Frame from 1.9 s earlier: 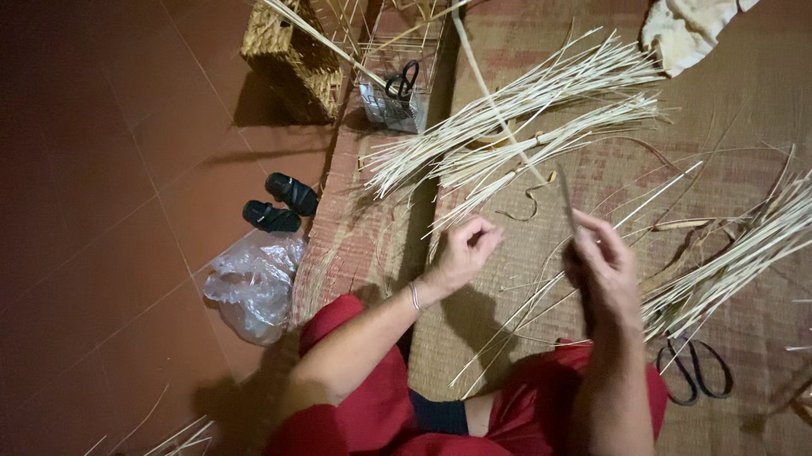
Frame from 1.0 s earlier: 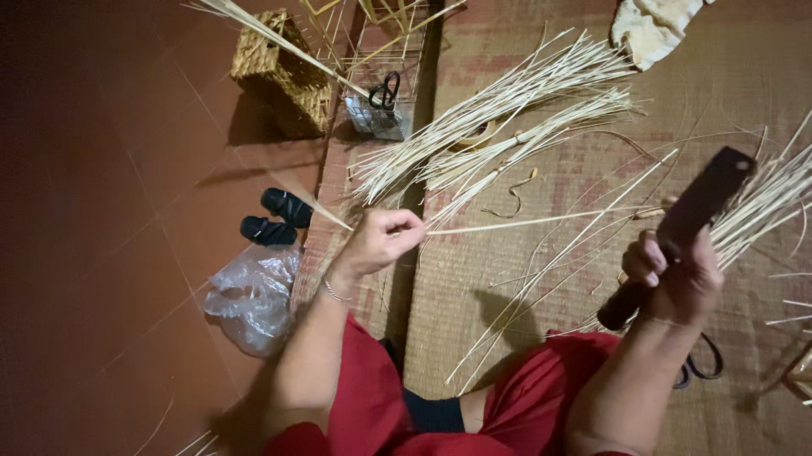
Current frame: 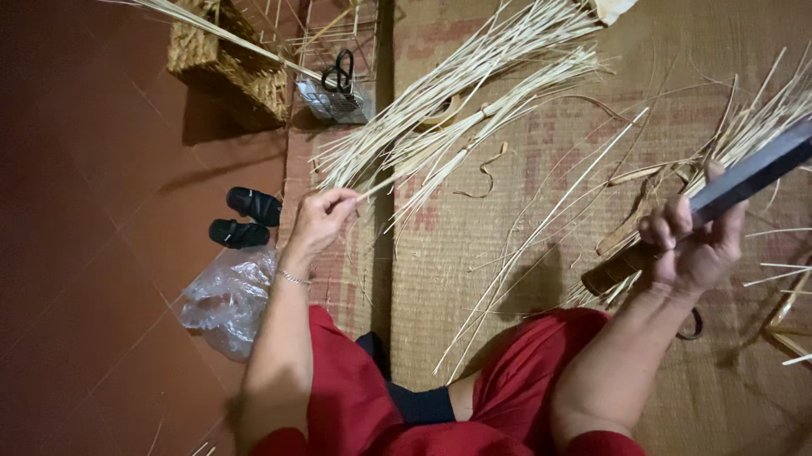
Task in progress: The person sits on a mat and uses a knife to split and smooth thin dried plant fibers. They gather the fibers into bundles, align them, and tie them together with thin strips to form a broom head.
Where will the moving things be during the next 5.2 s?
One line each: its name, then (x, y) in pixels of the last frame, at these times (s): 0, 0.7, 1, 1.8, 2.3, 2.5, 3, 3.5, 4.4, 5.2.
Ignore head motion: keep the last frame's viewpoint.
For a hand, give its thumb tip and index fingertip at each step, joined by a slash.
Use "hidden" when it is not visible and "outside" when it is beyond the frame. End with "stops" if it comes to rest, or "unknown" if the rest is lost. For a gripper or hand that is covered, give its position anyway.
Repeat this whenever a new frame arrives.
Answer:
knife with wooden handle: (698, 210) (678, 203) (661, 195) (611, 197) (618, 195) (602, 192) (566, 193) (570, 194) (554, 202) (663, 195)
single pale fiber strip: (400, 174) (448, 174) (433, 188) (473, 164) (486, 155) (506, 156) (550, 170) (559, 164) (522, 113) (431, 124)
left hand: (353, 202)/(359, 198) (426, 201)/(427, 193) (409, 189)/(416, 184) (444, 195)/(443, 198) (469, 189)/(470, 190) (490, 173)/(489, 176) (513, 198)/(523, 198) (502, 217)/(507, 217) (481, 185)/(482, 190) (391, 162)/(398, 162)
right hand: (745, 209)/(703, 184) (719, 194)/(681, 177) (698, 182)/(661, 174) (636, 167)/(604, 164) (646, 167)/(613, 163) (633, 161)/(589, 155) (544, 179)/(539, 181) (547, 178)/(544, 187) (526, 196)/(530, 211) (642, 170)/(646, 193)

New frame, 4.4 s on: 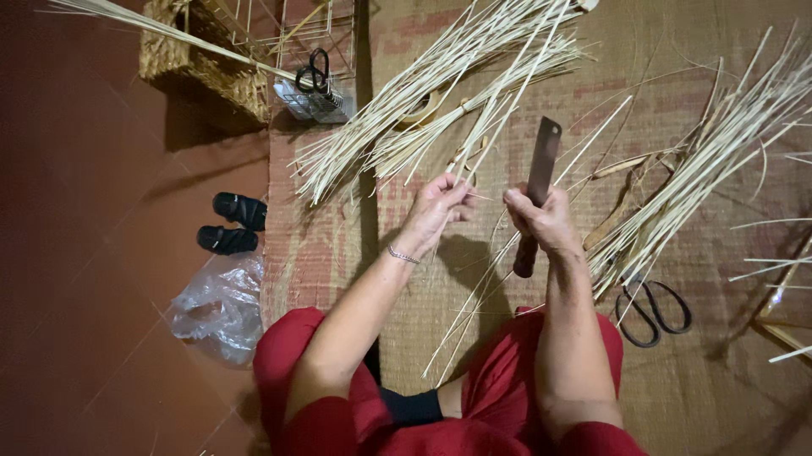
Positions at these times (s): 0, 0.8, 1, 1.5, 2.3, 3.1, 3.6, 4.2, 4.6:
knife with wooden handle: (537, 198) (644, 188) (565, 195) (619, 180) (740, 210) (715, 202) (693, 197) (565, 191) (488, 215)
single pale fiber strip: (501, 108) (409, 123) (391, 83) hidden hidden hidden hidden hidden hidden
single pale fiber strip: hidden hidden hidden hidden hidden hidden (543, 157) (547, 134) (462, 192)
long pale fiber strip: (514, 236) (514, 236) (514, 236) (514, 236) (514, 236) (567, 155) (535, 178) (497, 198) (497, 198)
left hand: (463, 183)/(464, 188) (371, 163)/(378, 163) (364, 129)/(368, 117) (372, 119)/(375, 113) (504, 230)/(493, 231) (487, 220)/(496, 207) (492, 208)/(496, 202) (476, 206)/(479, 201) (447, 219)/(447, 200)
right hand: (508, 193)/(513, 207) (622, 163)/(627, 186) (534, 182)/(540, 173) (609, 146)/(599, 147) (746, 176)/(740, 172) (715, 167)/(711, 164) (689, 165)/(684, 160) (568, 168)/(544, 151) (481, 201)/(462, 183)

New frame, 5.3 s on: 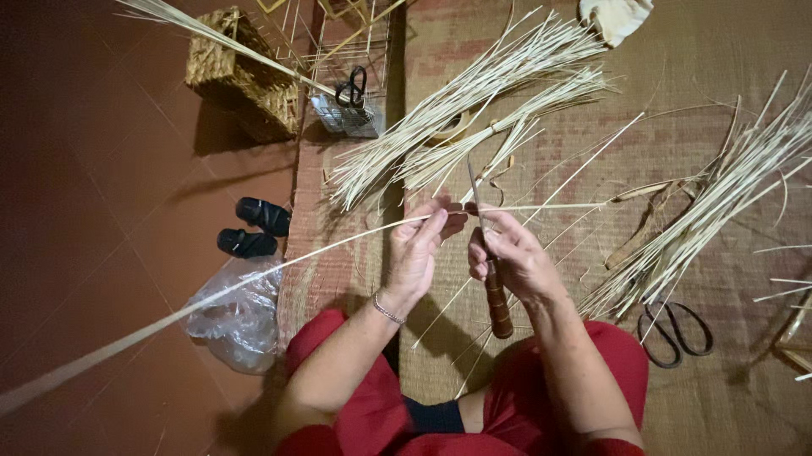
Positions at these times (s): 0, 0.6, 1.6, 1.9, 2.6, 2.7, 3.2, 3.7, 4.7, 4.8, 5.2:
knife with wooden handle: (487, 247) (483, 248) (559, 214) (610, 220) (525, 227) (527, 226) (641, 215) (585, 217) (639, 236) (636, 234) (559, 234)
single pale fiber strip: (368, 233) (463, 217) (412, 259) (401, 252) (415, 245) (415, 246) (406, 249) (403, 234) (414, 199) (414, 191) (389, 207)
left hand: (440, 214)/(444, 204) (443, 227)/(450, 225) (452, 247)/(458, 243) (441, 236)/(445, 232) (445, 232)/(449, 228) (447, 234)/(451, 230) (441, 233)/(446, 231) (447, 225)/(448, 218) (370, 195)/(365, 199) (352, 195)/(349, 180) (407, 200)/(407, 182)
right hand: (489, 234)/(474, 211) (475, 240)/(466, 226) (560, 200)/(563, 191) (621, 190)/(613, 178) (526, 215)/(524, 183) (525, 212)/(527, 182) (654, 197)/(672, 171) (560, 199)/(561, 205) (634, 201)/(633, 210) (630, 200)/(625, 207) (542, 210)/(541, 218)

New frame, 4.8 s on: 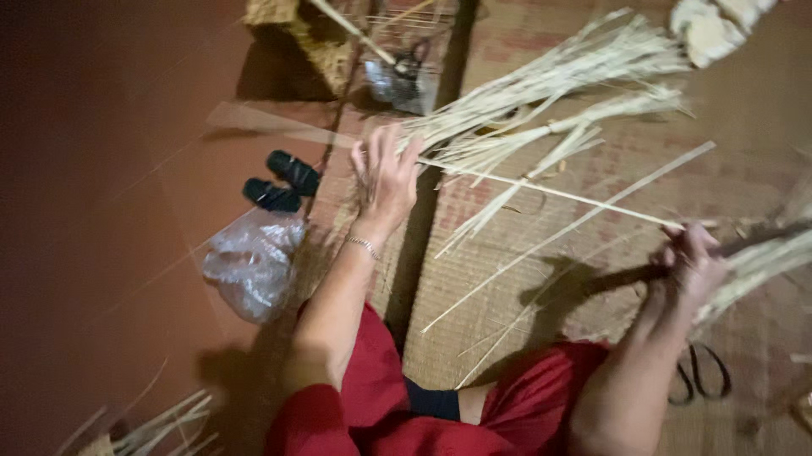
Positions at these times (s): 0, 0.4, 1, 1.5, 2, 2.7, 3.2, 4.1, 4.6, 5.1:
knife with wooden handle: (691, 262) (616, 246) (715, 259) (713, 260) (646, 247) (657, 236) (660, 238) (587, 236) (553, 247) (497, 271)
large bundle of pale fiber strips: (520, 96) (520, 96) (520, 96) (520, 96) (520, 96) (520, 96) (520, 96) (520, 96) (507, 83) (512, 85)
single pale fiber strip: (463, 172) (440, 183) (536, 232) (561, 223) (567, 218) (645, 214) hidden hidden hidden hidden
long pale fiber strip: (565, 231) (565, 231) (565, 231) (594, 218) (633, 229) (696, 200) hidden hidden hidden hidden
left hand: (411, 163)/(412, 146) (463, 179)/(467, 161) (514, 257)/(506, 261) (520, 265)/(512, 267) (555, 254)/(563, 249) (548, 249)/(557, 243) (451, 126)/(462, 120) (511, 132)/(495, 60) (492, 122)/(488, 85) (492, 118)/(489, 95)
right hand: (695, 226)/(687, 232) (598, 217)/(596, 225) (702, 223)/(697, 222) (692, 229)/(686, 231) (615, 221)/(612, 220) (632, 207)/(630, 205) (644, 213)/(637, 207) (560, 241)/(592, 199) (540, 263)/(551, 212) (492, 280)/(486, 226)

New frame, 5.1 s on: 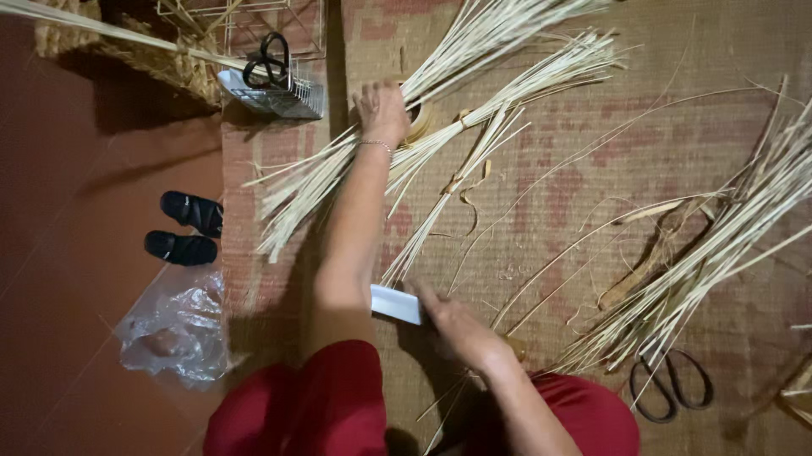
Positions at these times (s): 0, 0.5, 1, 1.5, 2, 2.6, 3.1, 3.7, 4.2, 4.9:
knife with wooden handle: (438, 319) (432, 335) (424, 380) stops
large bundle of pale fiber strips: (400, 101) (356, 79) outside (488, 424) (456, 362) (239, 295) (164, 388) (164, 372) (127, 354) (188, 359)
very thin fiber shaving: (584, 152) (584, 152) (584, 152) (584, 152) (584, 152) (584, 152) (584, 152) (584, 152) (584, 152) (543, 226)
left hand: (402, 114)/(391, 85) (408, 55)/(392, 40) (454, 216)/(455, 193) (543, 351)/(529, 301) (508, 298)/(499, 249) (175, 128)/(189, 131) (71, 196)/(105, 185) (164, 232)/(186, 226) (63, 272)/(96, 266) (253, 262)/(249, 242)
right hand: (433, 334)/(414, 273) (432, 332)/(407, 293) (397, 333)/(491, 262) (446, 260)/(447, 233) (441, 268)/(448, 232) (461, 273)/(471, 261) (413, 328)/(430, 319) (397, 325)/(394, 305) (508, 284)/(507, 268) (518, 230)/(528, 228)

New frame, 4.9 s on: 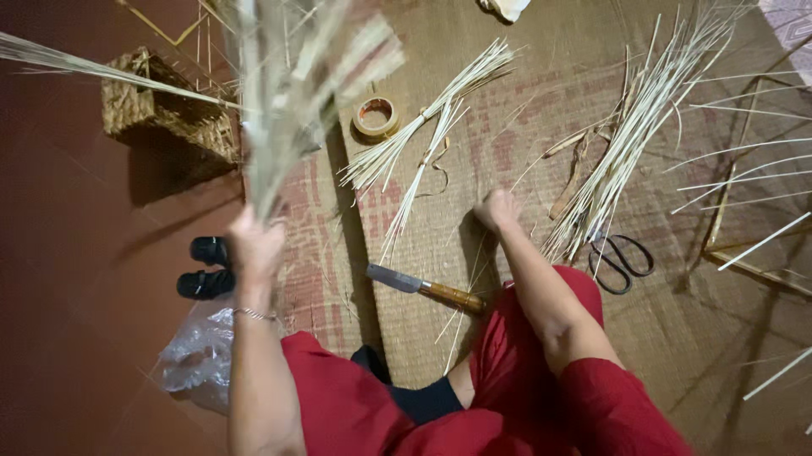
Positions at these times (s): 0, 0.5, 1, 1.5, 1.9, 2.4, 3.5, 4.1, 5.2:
large bundle of pale fiber strips: (263, 203) (364, 203) (372, 215) (358, 199) (347, 200) (414, 236) (402, 212) (292, 204) (284, 210)
very thin fiber shaving: (497, 190) (469, 188) (455, 203) (483, 184) (477, 200) hidden hidden hidden hidden
left hand: (279, 213)/(275, 198) (375, 218)/(371, 197) (377, 235)/(376, 213) (366, 228)/(366, 223) (353, 220)/(350, 206) (373, 217)/(371, 201) (376, 237)/(381, 214) (316, 201)/(319, 196) (299, 212)/(291, 203)
right hand: (480, 200)/(488, 199) (461, 189)/(459, 188) (441, 214)/(440, 210) (463, 192)/(461, 194) (476, 189)/(470, 187) (452, 233)/(451, 222) (421, 232)/(413, 224) (591, 124)/(585, 128) (496, 227)/(512, 226)

